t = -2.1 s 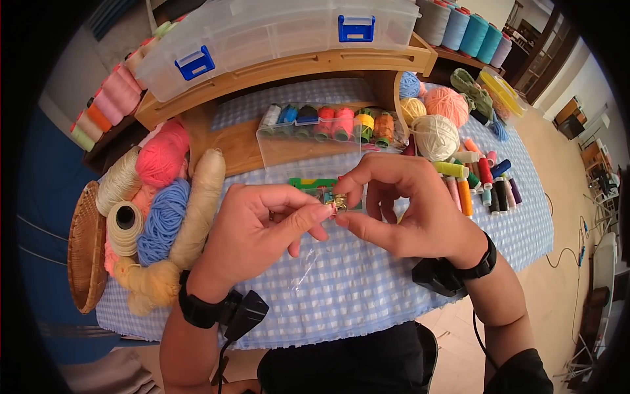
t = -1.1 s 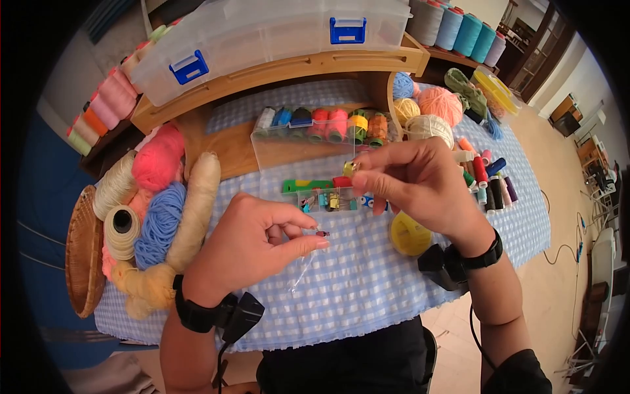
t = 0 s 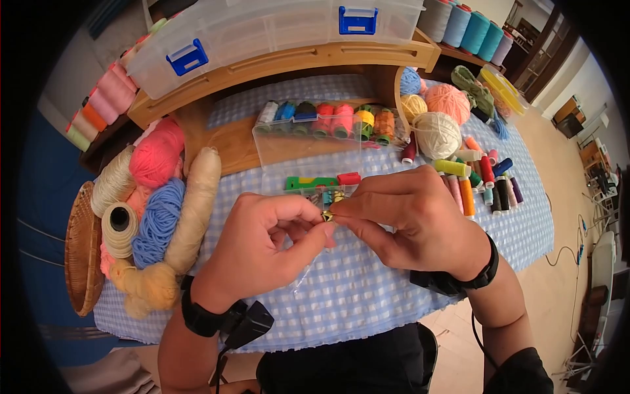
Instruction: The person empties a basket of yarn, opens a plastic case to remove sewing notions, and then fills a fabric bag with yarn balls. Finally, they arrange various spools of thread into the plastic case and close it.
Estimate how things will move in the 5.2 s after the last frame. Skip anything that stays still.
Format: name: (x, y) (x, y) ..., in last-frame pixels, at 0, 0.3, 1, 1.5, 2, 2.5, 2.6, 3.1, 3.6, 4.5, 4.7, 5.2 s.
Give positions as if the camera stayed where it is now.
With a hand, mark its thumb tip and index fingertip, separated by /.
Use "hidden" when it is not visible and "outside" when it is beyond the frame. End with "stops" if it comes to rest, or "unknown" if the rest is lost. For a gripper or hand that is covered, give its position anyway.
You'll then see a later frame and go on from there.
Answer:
yellow binder clip: (328, 216) (341, 207) (331, 194) (335, 204) (335, 203) (335, 198) (337, 202) (338, 200) (338, 200) (338, 200) (338, 200) hidden
left hand: (324, 229)/(321, 234) (320, 221)/(319, 221) (325, 199)/(336, 208) (325, 211)/(333, 208) (322, 213)/(321, 209) (296, 184)/(295, 196) (297, 185)/(294, 198) (295, 194)/(292, 200) (296, 198)/(295, 203) (298, 237)/(293, 231) (296, 239)/(290, 233) (294, 241)/(290, 221)
right hand: (355, 223)/(345, 214) (355, 208)/(348, 208) (350, 218)/(346, 203) (349, 193)/(349, 185) (355, 210)/(354, 214) (354, 196)/(355, 197) (352, 199)/(355, 196) (356, 209)/(360, 206) (359, 200)/(356, 192) (356, 220)/(357, 212) (353, 227)/(356, 218) (354, 235)/(341, 219)

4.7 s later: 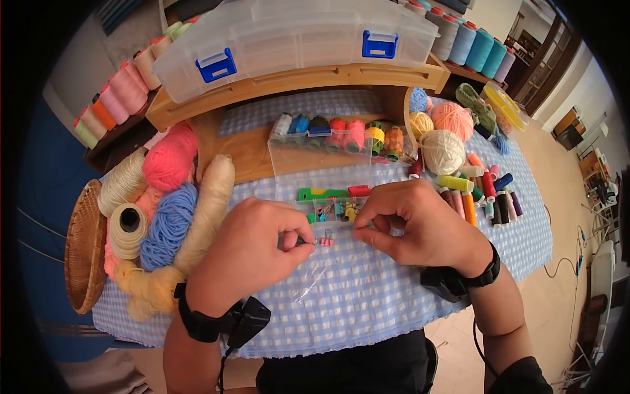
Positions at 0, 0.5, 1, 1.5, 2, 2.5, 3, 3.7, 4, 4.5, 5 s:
pink binder clip: (330, 240) (330, 240) (330, 246) (330, 255) (334, 261) (351, 239) (348, 242) (344, 255) (342, 254) (344, 240) (343, 228)
left hand: (308, 249)/(303, 242) (308, 250)/(304, 231) (318, 255)/(324, 239) (325, 264)/(325, 252) (326, 270)/(327, 263) (332, 248)/(326, 239) (330, 253)/(330, 247) (331, 271)/(341, 239) (338, 276)/(345, 244) (339, 254)/(338, 234) (337, 238)/(339, 222)
right hand: (364, 238)/(367, 230) (366, 245)/(354, 230) (369, 248)/(356, 234) (367, 262)/(352, 249) (363, 265)/(344, 246) (363, 245)/(367, 238) (363, 243)/(371, 238) (359, 255)/(353, 253) (357, 255)/(350, 254) (355, 260)/(347, 246) (359, 239)/(352, 234)

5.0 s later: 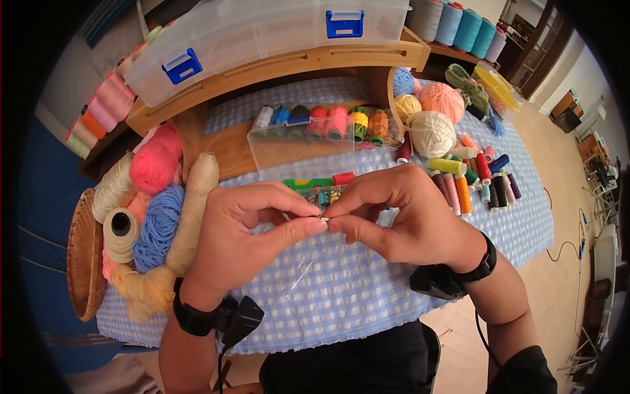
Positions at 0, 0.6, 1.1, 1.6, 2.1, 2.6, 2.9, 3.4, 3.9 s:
pink binder clip: hidden (294, 234) (294, 234) (294, 234) (311, 242) (322, 222) (325, 222) (345, 191) (332, 222)
blue binder clip: (284, 231) (284, 231) (284, 231) (284, 231) (303, 243) (316, 222) (316, 222) (305, 213) (319, 224)
left hand: (317, 229)/(318, 212) (275, 199)/(276, 192) (276, 201)/(272, 194) (282, 246)/(284, 231) (309, 252)/(301, 235) (313, 242)/(311, 216) (311, 232)/(306, 215) (296, 226)/(290, 211) (317, 244)/(314, 220)
right hand: (340, 229)/(333, 224) (341, 204)/(342, 206) (342, 210)/(343, 210) (342, 211)/(346, 212) (341, 257)/(329, 226) (343, 233)/(340, 218) (342, 229)/(344, 219) (350, 203)/(357, 194) (341, 237)/(350, 220)

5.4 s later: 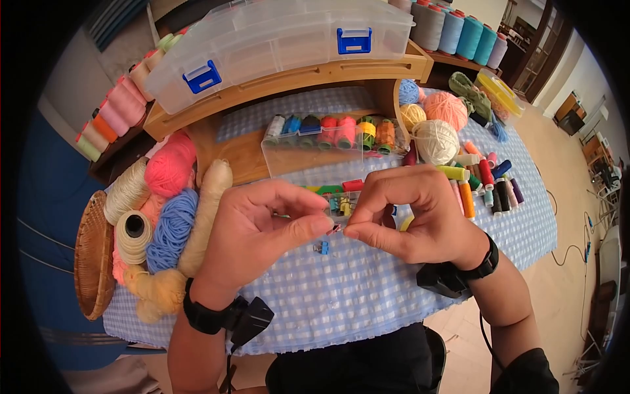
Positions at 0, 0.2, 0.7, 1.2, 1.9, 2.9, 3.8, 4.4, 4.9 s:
pink binder clip: (336, 229) (337, 219) (335, 243) (338, 256) (335, 229) (291, 205) stops
blue binder clip: (323, 247) (323, 247) (323, 247) (323, 247) (323, 247) (323, 247) (323, 247) (322, 245) (325, 228)
left hand: (325, 224)/(325, 212) (317, 226)/(314, 205) (338, 253)/(328, 238) (332, 270)/(324, 252) (329, 238)/(326, 223) (291, 203)/(288, 192) (312, 256)/(314, 239) (312, 248)/(315, 238) (312, 255)/(317, 244)
right hand: (353, 234)/(363, 231) (356, 222)/(367, 224) (356, 241)/(352, 226) (360, 261)/(352, 240) (353, 234)/(351, 230) (353, 215)/(357, 216) (356, 227)/(358, 224) (355, 240)/(356, 230) (377, 163)/(382, 169)

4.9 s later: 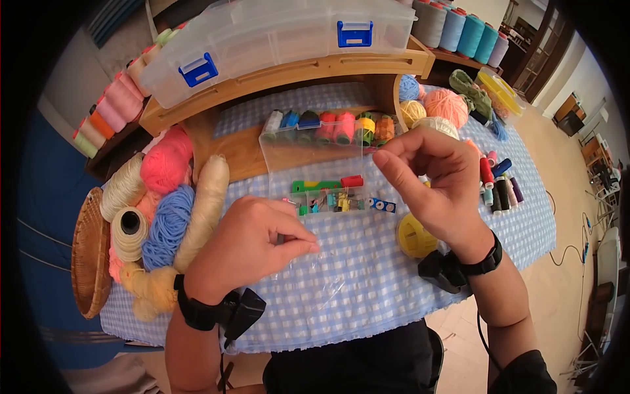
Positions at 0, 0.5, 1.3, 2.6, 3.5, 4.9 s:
blue binder clip: (322, 226) (325, 206) (342, 211) (353, 211) (352, 211) (321, 184)
clear plastic bag: (317, 274) (323, 262) stops
left hand: (309, 253)/(315, 241) (311, 215)/(313, 205) (326, 219)/(329, 208) (327, 214)/(327, 208) (330, 210)/(319, 213) (299, 188)/(299, 185)
right hand: (377, 159)/(381, 165) (342, 240)/(353, 219) (336, 244)/(351, 224) (344, 224)/(359, 205) (350, 224)/(341, 206) (344, 205)/(346, 199)

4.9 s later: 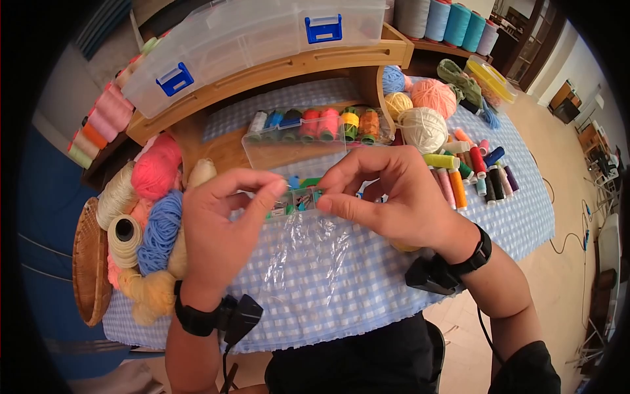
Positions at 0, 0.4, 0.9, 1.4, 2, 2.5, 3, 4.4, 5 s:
blue binder clip: (293, 182) (283, 196) (282, 202) stops
small clear plastic compartment case: (300, 177) (300, 177) (300, 177) (300, 177) (300, 177) (299, 177) (305, 181) (285, 148) (284, 152)
left hand: (280, 188)/(281, 184) (273, 193)/(274, 193) (272, 196)/(270, 193) (273, 209)/(266, 200) (278, 200)/(268, 184) (269, 188)/(246, 161) (262, 179)/(258, 186) (231, 152)/(244, 152) (235, 158)/(251, 156)
right hand: (325, 202)/(327, 196) (328, 206)/(331, 204) (329, 214)/(333, 211) (327, 220)/(334, 217) (331, 216)/(335, 213) (352, 177)/(356, 174) (356, 174)/(360, 166) (351, 201)/(356, 190) (376, 147)/(376, 145)

